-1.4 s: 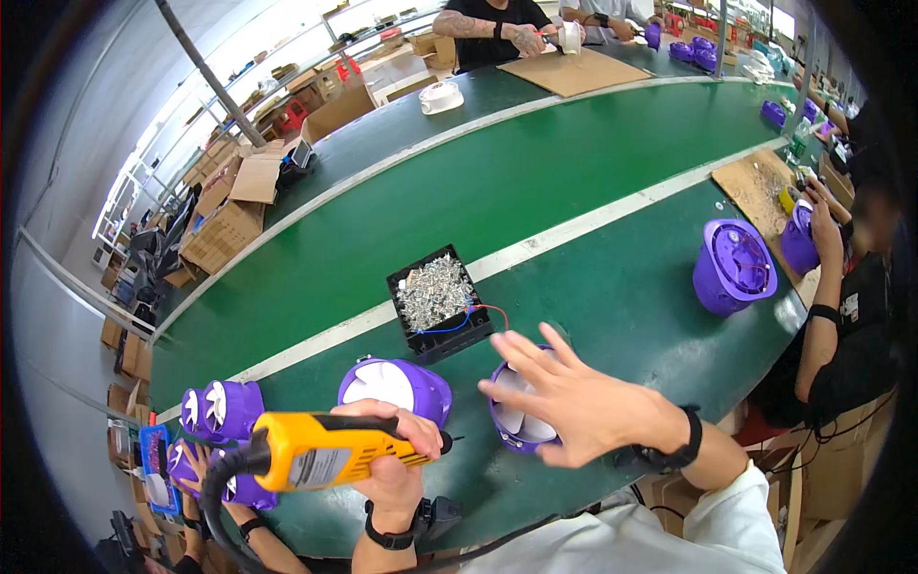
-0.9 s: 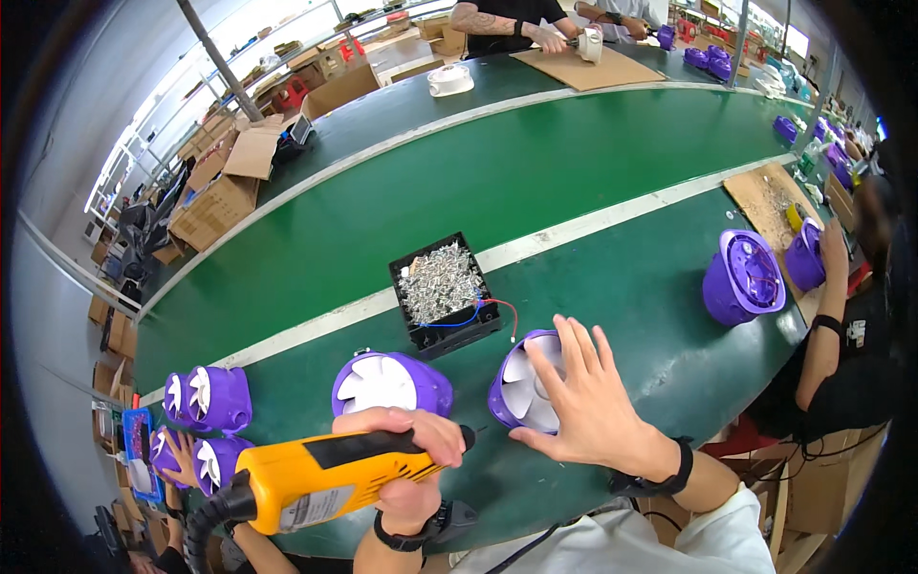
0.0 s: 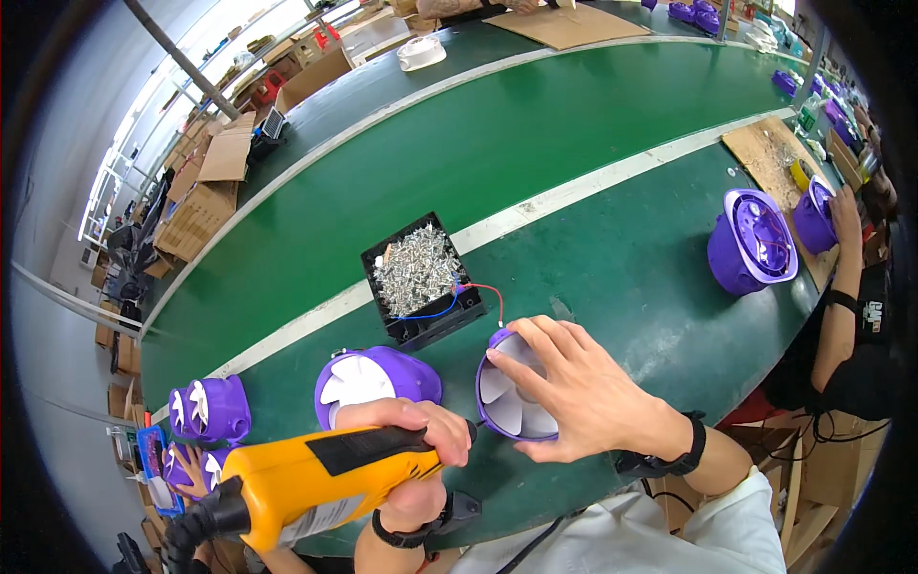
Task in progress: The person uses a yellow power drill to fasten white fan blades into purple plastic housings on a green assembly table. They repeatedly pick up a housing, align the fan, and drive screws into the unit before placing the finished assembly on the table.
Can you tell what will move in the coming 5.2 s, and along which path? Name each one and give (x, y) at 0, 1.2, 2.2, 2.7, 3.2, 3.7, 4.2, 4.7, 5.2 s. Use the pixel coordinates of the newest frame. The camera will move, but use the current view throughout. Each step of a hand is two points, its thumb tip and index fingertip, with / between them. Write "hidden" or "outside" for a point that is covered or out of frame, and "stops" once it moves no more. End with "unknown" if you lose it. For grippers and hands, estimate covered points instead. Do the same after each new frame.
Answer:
yellow power drill: (341, 478) (460, 353) (336, 442) (326, 509) (278, 546) (279, 569) outside (292, 532) (356, 538)
purple fan housing: (522, 386) (534, 378) (526, 392) (662, 181) (683, 179) stops
purple fan housing: (376, 387) (376, 387) (376, 387) (376, 387) (376, 387) (376, 387) (406, 410) (497, 400) (483, 399)
left hand: (394, 509)/(405, 407) (485, 402)/(459, 371) (388, 453)/(341, 396) (370, 503)/(312, 441) (304, 538)/(251, 482) (300, 559)/(245, 505) (280, 569)/(235, 531) (333, 538)/(311, 476) (429, 554)/(406, 474)
right hand: (528, 436)/(507, 353) (549, 348)/(570, 326) (556, 412)/(537, 335) (645, 220)/(633, 155) (572, 278)/(565, 239) (472, 496)/(452, 443) (432, 461)/(436, 430) (488, 412)/(473, 341) (481, 391)/(474, 337)

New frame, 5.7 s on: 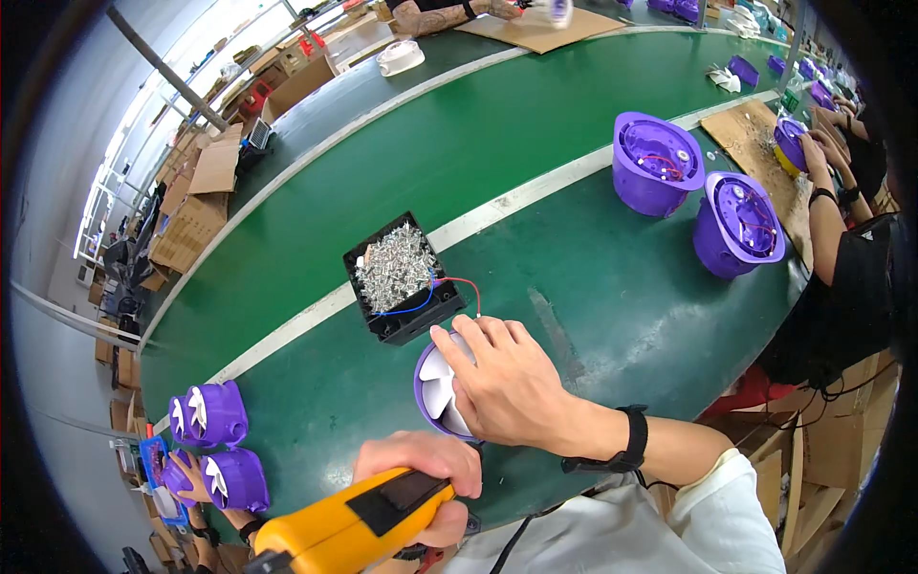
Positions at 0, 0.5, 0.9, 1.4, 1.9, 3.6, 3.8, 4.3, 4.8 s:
yellow power drill: (359, 524) (306, 510) (274, 493) (317, 503) (357, 509) (294, 478) (294, 478) (302, 467) (280, 472)
purple fan housing: (460, 387) (467, 386) (481, 390) (486, 384) (493, 372) (483, 384) stops
left hand: (455, 528)/(421, 455) (367, 510)/(338, 443) (312, 495)/(299, 435) (403, 513)/(374, 440) (458, 517)/(424, 443) (351, 484)/(341, 416) (356, 479)/(346, 411) (371, 468)/(360, 406) (340, 469)/(315, 409)
right hand: (468, 380)/(448, 333) (469, 381)/(446, 331) (479, 434)/(439, 359) (477, 394)/(455, 348) (484, 393)/(452, 347) (468, 423)/(458, 347) (468, 423)/(458, 347) (467, 425)/(457, 349) (476, 435)/(472, 340)

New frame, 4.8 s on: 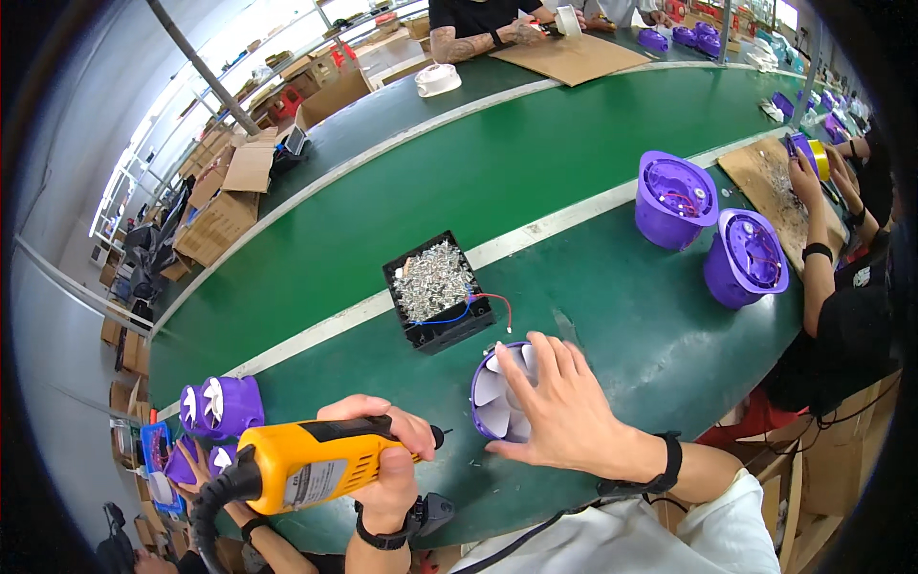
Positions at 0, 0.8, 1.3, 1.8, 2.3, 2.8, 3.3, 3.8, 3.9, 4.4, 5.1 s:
yellow power drill: (330, 459) (349, 442) (372, 434) (335, 434) (327, 452) (336, 438) (344, 438) (321, 464) (313, 474) (482, 367) (351, 430)
purple fan housing: (515, 393) (523, 383) (526, 383) (527, 378) (522, 375) (518, 388) (519, 389) (519, 390) (516, 394) (536, 387) (511, 365)
left hand: (396, 456)/(367, 402) (424, 444)/(406, 383) (467, 423)/(436, 377) (406, 428)/(376, 380) (388, 446)/(367, 396) (414, 435)/(394, 381) (430, 422)/(395, 379) (377, 463)/(359, 404) (367, 468)/(350, 411) (495, 402)/(473, 379) (399, 447)/(357, 403)
right hand: (501, 440)/(506, 351) (537, 425)/(503, 350) (534, 428)/(502, 353) (539, 421)/(502, 348) (533, 415)/(522, 329) (538, 431)/(505, 354) (537, 432)/(503, 354) (532, 438)/(502, 354) (528, 436)/(514, 339) (546, 377)/(564, 353) (531, 389)/(542, 289)

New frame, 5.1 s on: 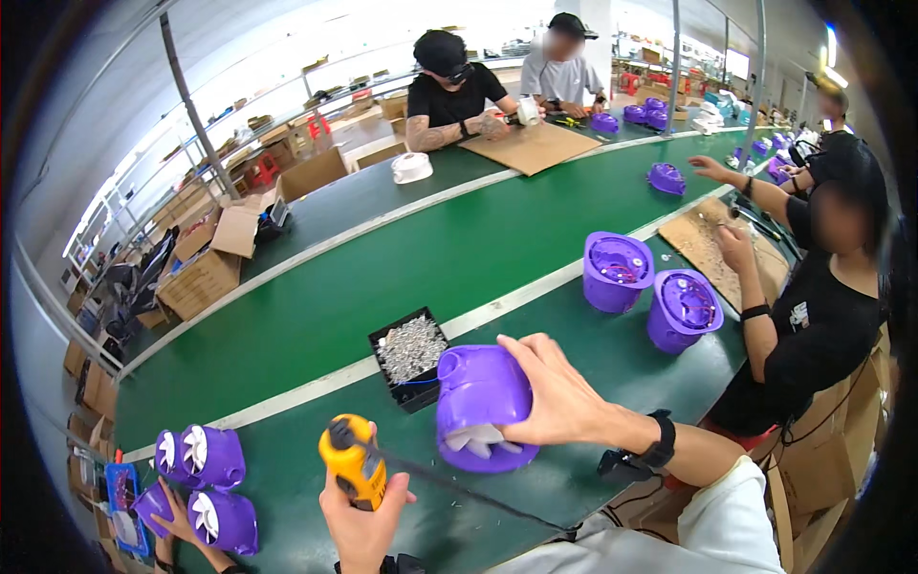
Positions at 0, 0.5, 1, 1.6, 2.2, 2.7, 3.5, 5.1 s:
yellow power drill: (356, 462) (325, 534) (322, 516) (346, 545) hidden hidden hidden (344, 493)
purple fan housing: (486, 408) (557, 356) (565, 311) (571, 296) stops
purple fan housing: (212, 456) (212, 456) (212, 456) (212, 456) (209, 452) (272, 424) (367, 427) (470, 437)
purple fan housing: (222, 519) (222, 519) (222, 519) (222, 519) (221, 523) (269, 502) (299, 467) (299, 467)
left hand: (399, 475)/(360, 440) (374, 513)/(315, 469) (368, 497)/(315, 457) (383, 516)/(334, 478) outside/(296, 566) outside/(303, 556) (355, 571)/(312, 525) (373, 511)/(371, 456)
right hand: (504, 425)/(508, 347) (564, 410)/(551, 373) (578, 366)/(556, 337) (449, 409)/(418, 379) (242, 520)/(219, 503) (297, 498)/(281, 476) (349, 463)/(335, 434) (473, 440)/(454, 395)

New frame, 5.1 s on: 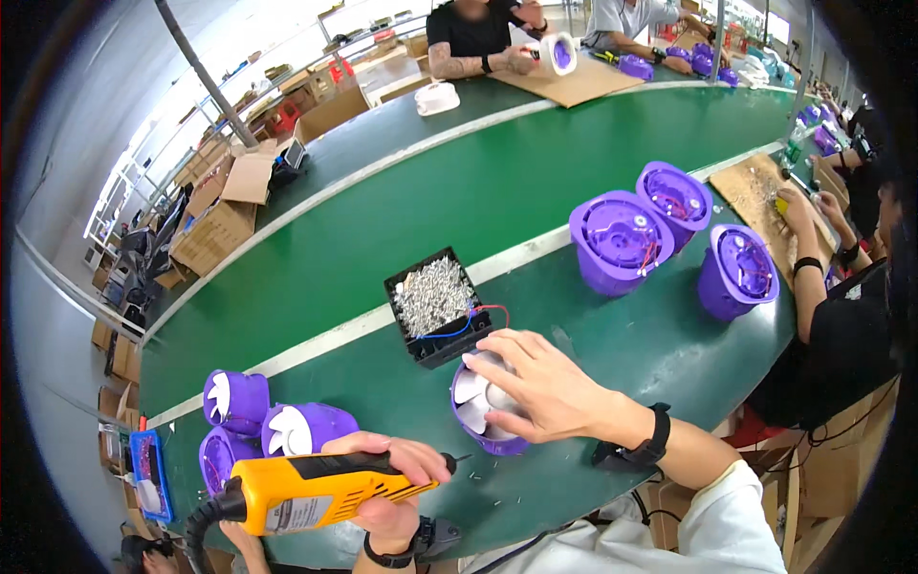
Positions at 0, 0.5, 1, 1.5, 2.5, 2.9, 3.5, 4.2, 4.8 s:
yellow power drill: (333, 488) (369, 483) (385, 467) (335, 505) (333, 454) (337, 452) (304, 444) (326, 538) (348, 534)
purple fan housing: (493, 406) (499, 383) (510, 389) (487, 406) (471, 390) (471, 385) (480, 410) (539, 423) (505, 410)
left hand: (363, 516)/(369, 438) (416, 505)/(416, 428) (451, 494)/(432, 418) (390, 521)/(369, 441) (377, 470)/(377, 402) (393, 467)/(393, 402) (350, 464)/(346, 394) outside/(364, 486) (401, 558)/(395, 471)
right hand: (497, 411)/(477, 357) (500, 402)/(480, 355) (499, 400)/(480, 353) (477, 453)/(453, 377) (486, 442)/(459, 372) (486, 442)/(459, 372) (486, 451)/(485, 368) (524, 418)/(509, 381) (502, 380)/(491, 358)

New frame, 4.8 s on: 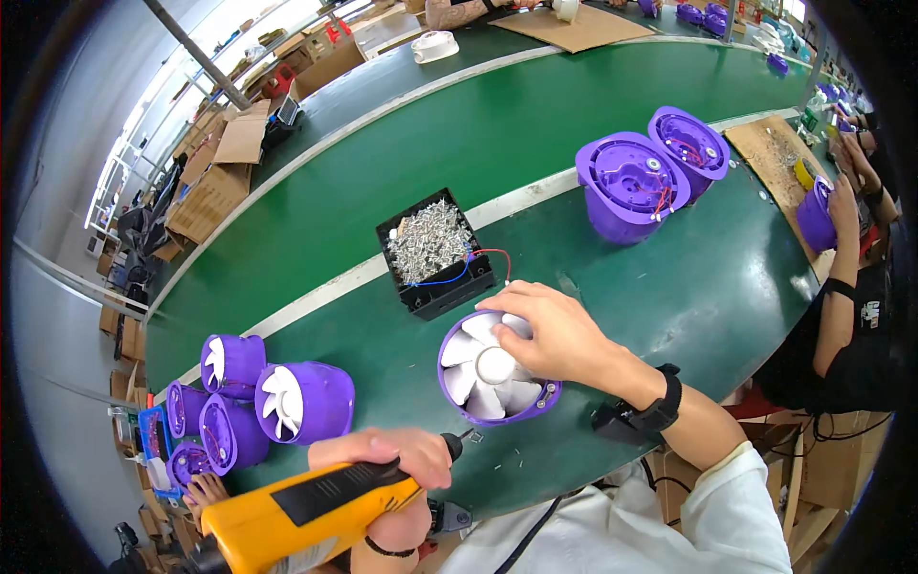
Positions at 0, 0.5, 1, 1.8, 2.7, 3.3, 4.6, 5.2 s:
yellow power drill: (316, 512) (317, 464) (319, 462) (283, 479) (409, 509) (377, 492) (325, 484) (312, 478)
purple fan housing: (499, 367) (500, 366) (500, 366) (518, 360) (509, 377) (509, 372) (529, 365) (531, 373)
left hand: (372, 543)/(372, 438) (371, 490)/(374, 399) (385, 484)/(382, 400) (318, 519)/(334, 411) (497, 542)/(473, 438) (462, 518)/(447, 414) (382, 499)/(370, 411) (360, 493)/(349, 418)
right hand: (503, 333)/(491, 308) (506, 331)/(495, 308) (506, 331)/(494, 308) (487, 324)/(468, 294) (509, 319)/(490, 316) (518, 312)/(498, 307) (540, 306)/(547, 313) (524, 325)/(550, 322)

